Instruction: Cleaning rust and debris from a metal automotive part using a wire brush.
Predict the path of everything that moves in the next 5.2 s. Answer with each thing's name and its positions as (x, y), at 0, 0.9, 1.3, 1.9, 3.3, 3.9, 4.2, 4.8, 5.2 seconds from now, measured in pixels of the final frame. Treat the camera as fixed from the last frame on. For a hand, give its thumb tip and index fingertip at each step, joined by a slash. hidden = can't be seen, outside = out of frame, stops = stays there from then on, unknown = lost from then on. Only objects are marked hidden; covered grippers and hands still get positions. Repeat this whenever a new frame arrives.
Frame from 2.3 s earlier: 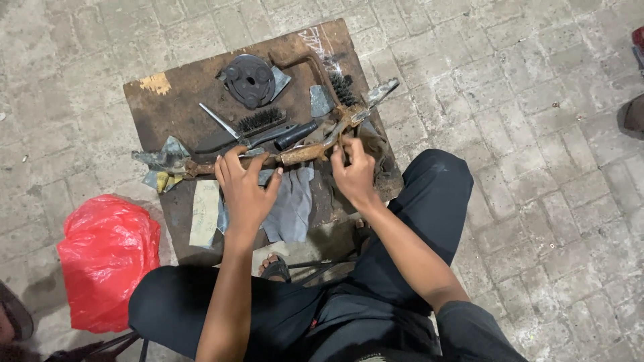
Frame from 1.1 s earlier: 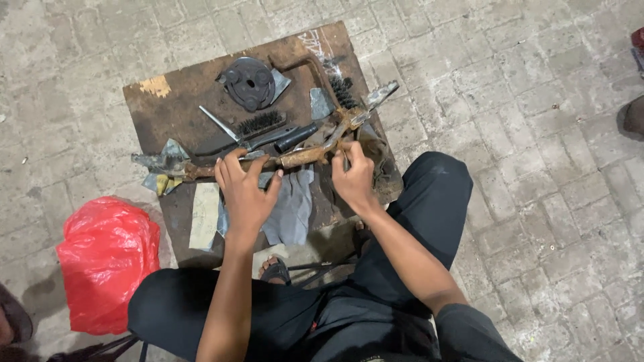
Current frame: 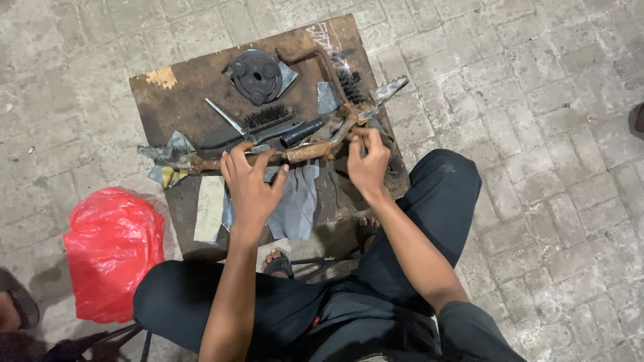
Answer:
small rust-stained piece of sandpaper: (357, 136) (344, 144) (343, 147) (350, 136) (350, 132) (349, 130) (355, 131) (347, 133) (347, 134)
right hand: (361, 137)/(356, 131) (348, 146)/(343, 143) (350, 145)/(345, 140) (348, 140)/(347, 134) (345, 131)/(343, 133) (347, 131)/(340, 139) (354, 129)/(346, 139) (346, 137)/(348, 142) (345, 133)/(346, 140)

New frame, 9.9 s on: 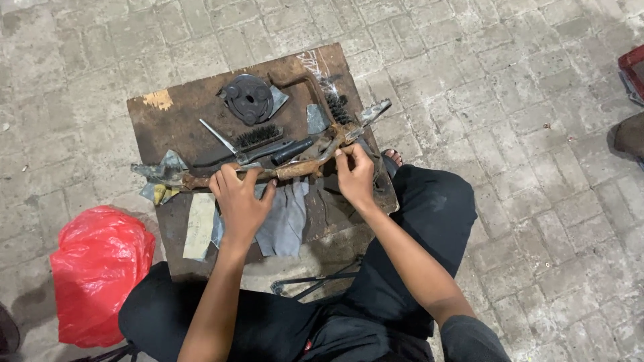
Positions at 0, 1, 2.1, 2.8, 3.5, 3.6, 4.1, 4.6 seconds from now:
right hand: (343, 151)/(338, 157) (340, 155)/(338, 159) (341, 163)/(345, 152) (345, 155)/(343, 153) (341, 156)/(338, 153) (336, 161)/(335, 160) (346, 151)/(343, 148) (340, 161)/(334, 158)

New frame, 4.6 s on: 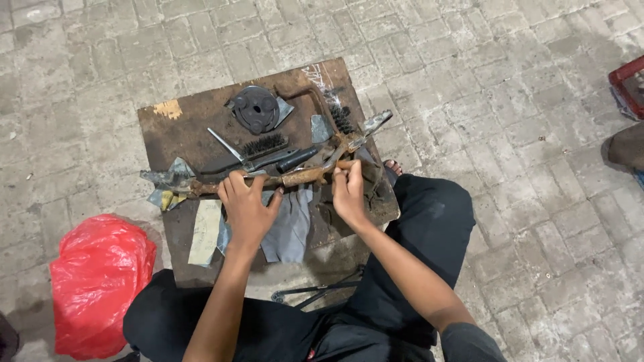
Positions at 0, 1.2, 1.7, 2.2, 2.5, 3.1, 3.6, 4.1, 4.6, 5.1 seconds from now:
right hand: (341, 171)/(335, 169) (347, 161)/(343, 157) (340, 171)/(336, 167) (345, 164)/(341, 161) (343, 168)/(338, 165) (342, 169)/(337, 164) (345, 161)/(342, 157) (340, 168)/(338, 166) (340, 166)/(337, 168) (337, 172)/(334, 178)

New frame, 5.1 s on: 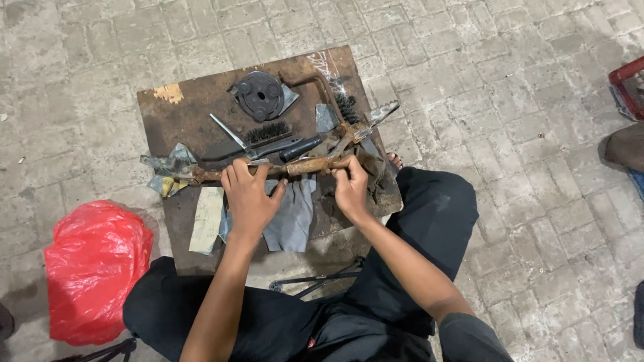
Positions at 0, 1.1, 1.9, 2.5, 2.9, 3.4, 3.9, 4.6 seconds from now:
small rust-stained piece of sandpaper: (340, 164) (347, 153) stops
right hand: (338, 166)/(336, 172) (345, 162)/(342, 157) (348, 155)/(343, 153) stops

